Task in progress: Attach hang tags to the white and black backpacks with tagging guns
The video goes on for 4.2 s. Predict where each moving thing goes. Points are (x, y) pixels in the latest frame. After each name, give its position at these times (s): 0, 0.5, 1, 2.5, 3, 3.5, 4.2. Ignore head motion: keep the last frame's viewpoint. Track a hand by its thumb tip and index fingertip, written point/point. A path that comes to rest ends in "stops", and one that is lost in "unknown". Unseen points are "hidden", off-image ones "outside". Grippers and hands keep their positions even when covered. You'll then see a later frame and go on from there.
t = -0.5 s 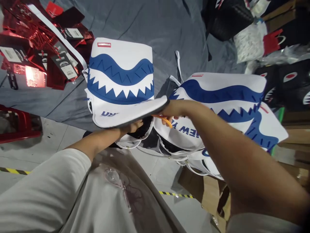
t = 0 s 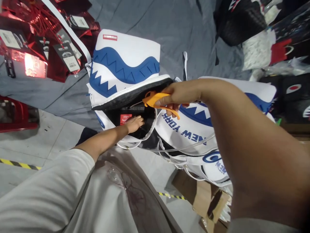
white and blue shark backpack: (127, 87) (126, 89) (125, 90) hidden hidden (119, 94) (102, 84)
orange gun tool with metal nozzle: (157, 100) (156, 103) (153, 105) hidden hidden (129, 121) (121, 125)
small black zipper pull tag: (10, 67) (10, 67) (10, 67) (10, 67) (10, 67) (10, 71) (110, 118)
right hand: (154, 106)/(159, 107) (154, 108)/(158, 109) (148, 109)/(155, 109) unknown

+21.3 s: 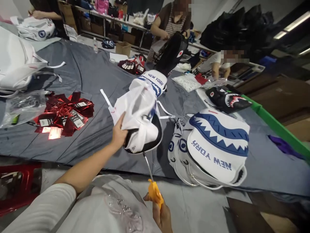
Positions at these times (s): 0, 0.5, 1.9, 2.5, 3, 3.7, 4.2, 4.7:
white and blue shark backpack: (138, 118) (117, 134) (126, 133) (121, 126) (125, 132) (141, 128) stops
orange gun tool with metal nozzle: (155, 193) (132, 174) hidden (151, 144) (155, 174) (134, 147) (137, 146) (149, 144)
left hand: (129, 131)/(124, 115) (113, 170)/(115, 153) (131, 126)/(133, 127) (130, 124)/(130, 125) (131, 125)/(132, 125) (138, 132)/(137, 131) (132, 123)/(131, 124) (133, 122)/(132, 124)
right hand: (154, 200)/(147, 198) (135, 175)/(132, 182) unknown

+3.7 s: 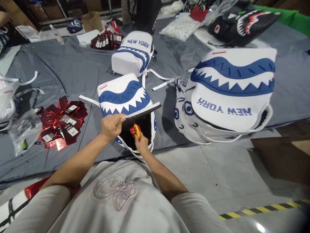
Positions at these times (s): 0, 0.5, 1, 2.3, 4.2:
orange gun tool with metal nozzle: (137, 131) (139, 129) (148, 124) (138, 140) (137, 124)
left hand: (124, 119)/(126, 118) (118, 111)/(120, 112) (119, 110)/(121, 111) (101, 101)/(101, 101) (112, 104)/(112, 104)
right hand: (138, 134)/(140, 131) (138, 133)/(140, 133) (144, 123)/(149, 128) (135, 141)/(140, 136) (135, 125)/(137, 129)

